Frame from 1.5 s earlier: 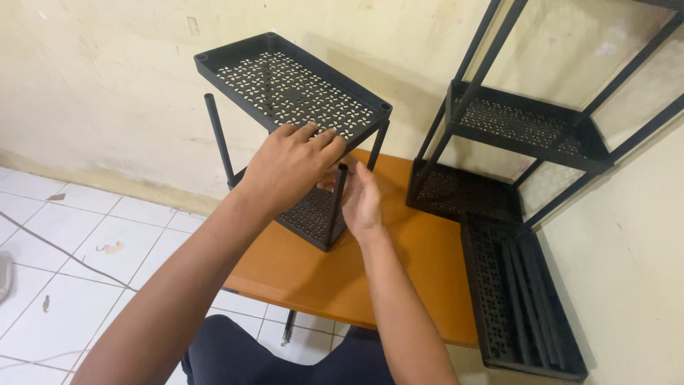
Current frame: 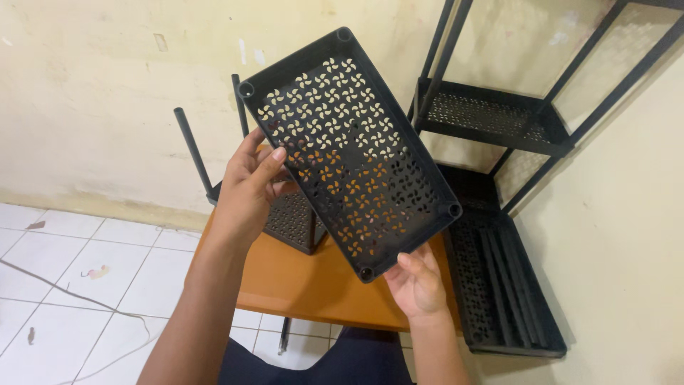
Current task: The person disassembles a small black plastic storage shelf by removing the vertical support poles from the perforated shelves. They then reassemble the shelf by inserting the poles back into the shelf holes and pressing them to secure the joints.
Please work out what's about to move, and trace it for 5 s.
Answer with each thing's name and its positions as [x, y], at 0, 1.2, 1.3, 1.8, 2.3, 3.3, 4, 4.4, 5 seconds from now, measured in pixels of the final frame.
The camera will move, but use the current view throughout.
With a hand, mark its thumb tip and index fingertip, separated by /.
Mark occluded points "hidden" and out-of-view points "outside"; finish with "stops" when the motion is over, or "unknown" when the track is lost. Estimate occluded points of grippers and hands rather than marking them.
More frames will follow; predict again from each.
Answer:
black perforated shelf tray: [351, 155] [480, 252] [485, 255] [486, 260] [490, 262] [488, 268] stops
black perforated tray with poles: [278, 214] [278, 214] [278, 214] [278, 214] [278, 214] [278, 214] [265, 201] stops
left hand: [283, 149]/[281, 121] [433, 208]/[442, 203] [437, 211]/[446, 207] [443, 219]/[448, 215] [443, 224]/[445, 224] [285, 235]/[282, 215] [306, 242]/[309, 237] stops
right hand: [403, 259]/[400, 221] [501, 326]/[493, 301] [513, 332]/[507, 305] [549, 338]/[567, 317] [453, 309]/[461, 282] [358, 240]/[356, 218] [322, 193]/[309, 205] [326, 188]/[311, 202] [328, 192]/[311, 213]

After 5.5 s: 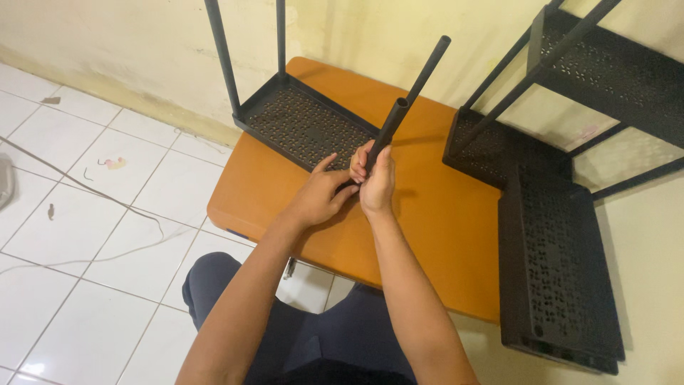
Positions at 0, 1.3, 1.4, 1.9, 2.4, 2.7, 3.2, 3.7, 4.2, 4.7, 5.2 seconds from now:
black perforated tray with poles: [311, 128] [308, 128] [308, 126] [312, 126] [311, 123] [308, 123] [313, 126] [316, 127] [322, 128] [328, 129] [333, 125]
black plastic support pole: [381, 143] [377, 146] [376, 145] [377, 147] [379, 139] [377, 141] [382, 144] [383, 146] [376, 146] [374, 150] [367, 145]
left hand: [354, 190]/[360, 183] [354, 192]/[356, 185] [353, 190]/[352, 183] [356, 192]/[358, 184] [355, 188]/[351, 178] [355, 195]/[353, 171] [356, 197]/[354, 182] [357, 201]/[356, 182] [360, 199]/[308, 147] [355, 201]/[312, 151] [350, 196]/[345, 162]
right hand: [392, 148]/[368, 155] [389, 152]/[362, 160] [386, 157]/[363, 157] [391, 154]/[368, 163] [372, 154]/[366, 147] [365, 150]/[363, 145] [372, 154]/[365, 151] [373, 153]/[368, 156] [364, 154]/[361, 167] [362, 155]/[360, 173] [351, 158]/[356, 146]

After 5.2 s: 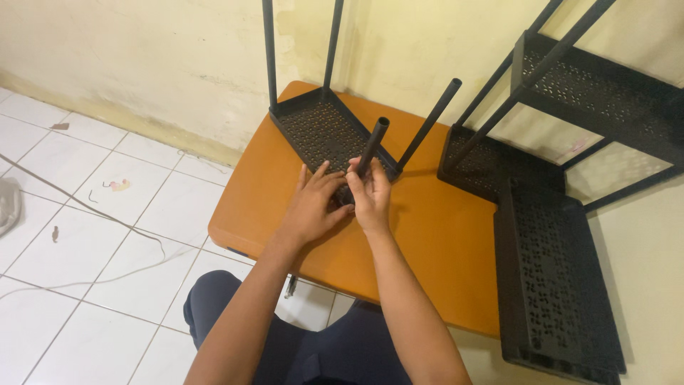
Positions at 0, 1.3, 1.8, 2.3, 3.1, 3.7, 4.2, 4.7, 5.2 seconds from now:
left hand: [349, 211]/[344, 178] [344, 204]/[346, 193] stops

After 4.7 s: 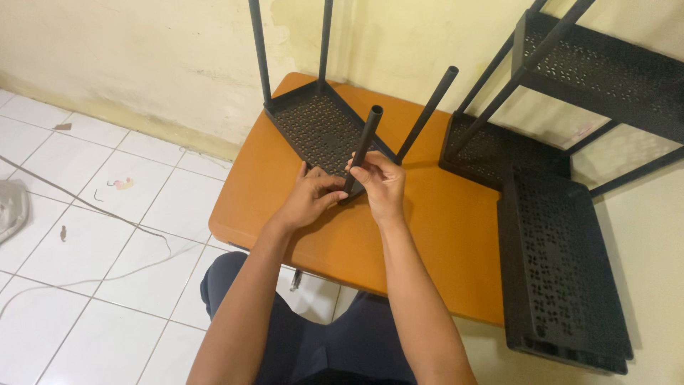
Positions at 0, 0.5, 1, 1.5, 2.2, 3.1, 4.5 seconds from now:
black plastic support pole: [361, 151] [361, 152] [359, 150] [360, 150] [361, 150] [363, 138] [294, 155]
left hand: [344, 198]/[344, 188] [342, 197]/[343, 188] [343, 200]/[344, 190] [343, 199]/[343, 189] [344, 202]/[339, 191] [328, 174]/[333, 185] [273, 147]/[269, 129]
right hand: [352, 169]/[355, 159] [349, 172]/[356, 160] [349, 171]/[350, 158] [349, 171]/[355, 156] [353, 172]/[351, 155] [356, 161]/[358, 134] [349, 191]/[340, 178]

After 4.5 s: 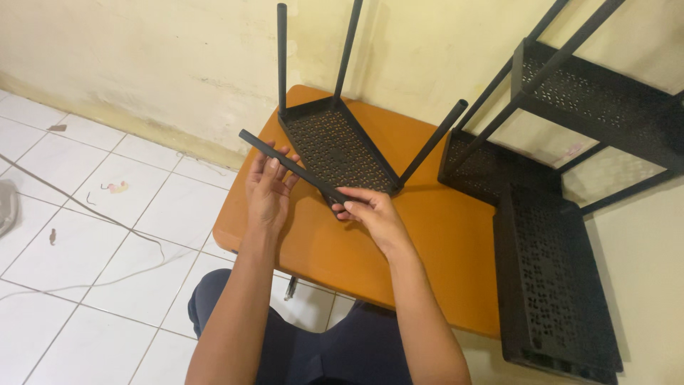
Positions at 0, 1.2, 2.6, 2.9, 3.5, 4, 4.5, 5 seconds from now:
black perforated tray with poles: [337, 151] [337, 151] [337, 151] [337, 151] [332, 156] [333, 161] [339, 162] [349, 162]
black plastic support pole: [296, 169] [494, 258] [581, 284] [596, 295] stops
black plastic support pole: [432, 142] [432, 142] [432, 142] [432, 142] [432, 142] [425, 152] [415, 167] [379, 178]
left hand: [276, 160]/[272, 143] [477, 197]/[476, 165] [548, 229]/[554, 205] [498, 224]/[506, 205] [364, 217]/[359, 195] [349, 221]/[343, 220] [330, 217]/[328, 214] [301, 194]/[305, 182]
right hand: [348, 205]/[340, 192] [507, 351]/[515, 318] [594, 340]/[603, 326] [519, 305]/[530, 284] [398, 194]/[418, 176] [391, 191]/[394, 181] [383, 204]/[388, 194] [361, 223]/[364, 212]

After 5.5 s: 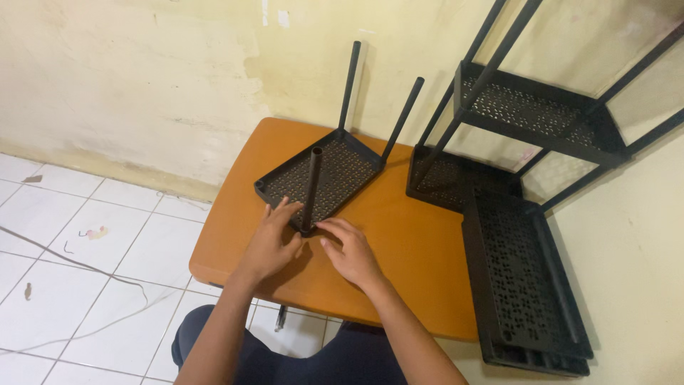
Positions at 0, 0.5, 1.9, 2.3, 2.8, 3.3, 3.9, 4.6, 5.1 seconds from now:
black perforated tray with poles: [322, 180] [322, 177] [315, 170] [314, 170] [312, 170] stops
left hand: [297, 237]/[300, 207] [310, 234]/[304, 217] [315, 230]/[308, 213] stops
right hand: [322, 241]/[319, 225] [322, 166]/[301, 162] [334, 153]/[319, 181] [328, 162]/[312, 173] [335, 154]/[316, 177] [333, 155]/[316, 176] [334, 152]/[317, 166] [331, 155]/[312, 167] [338, 148]/[315, 173]

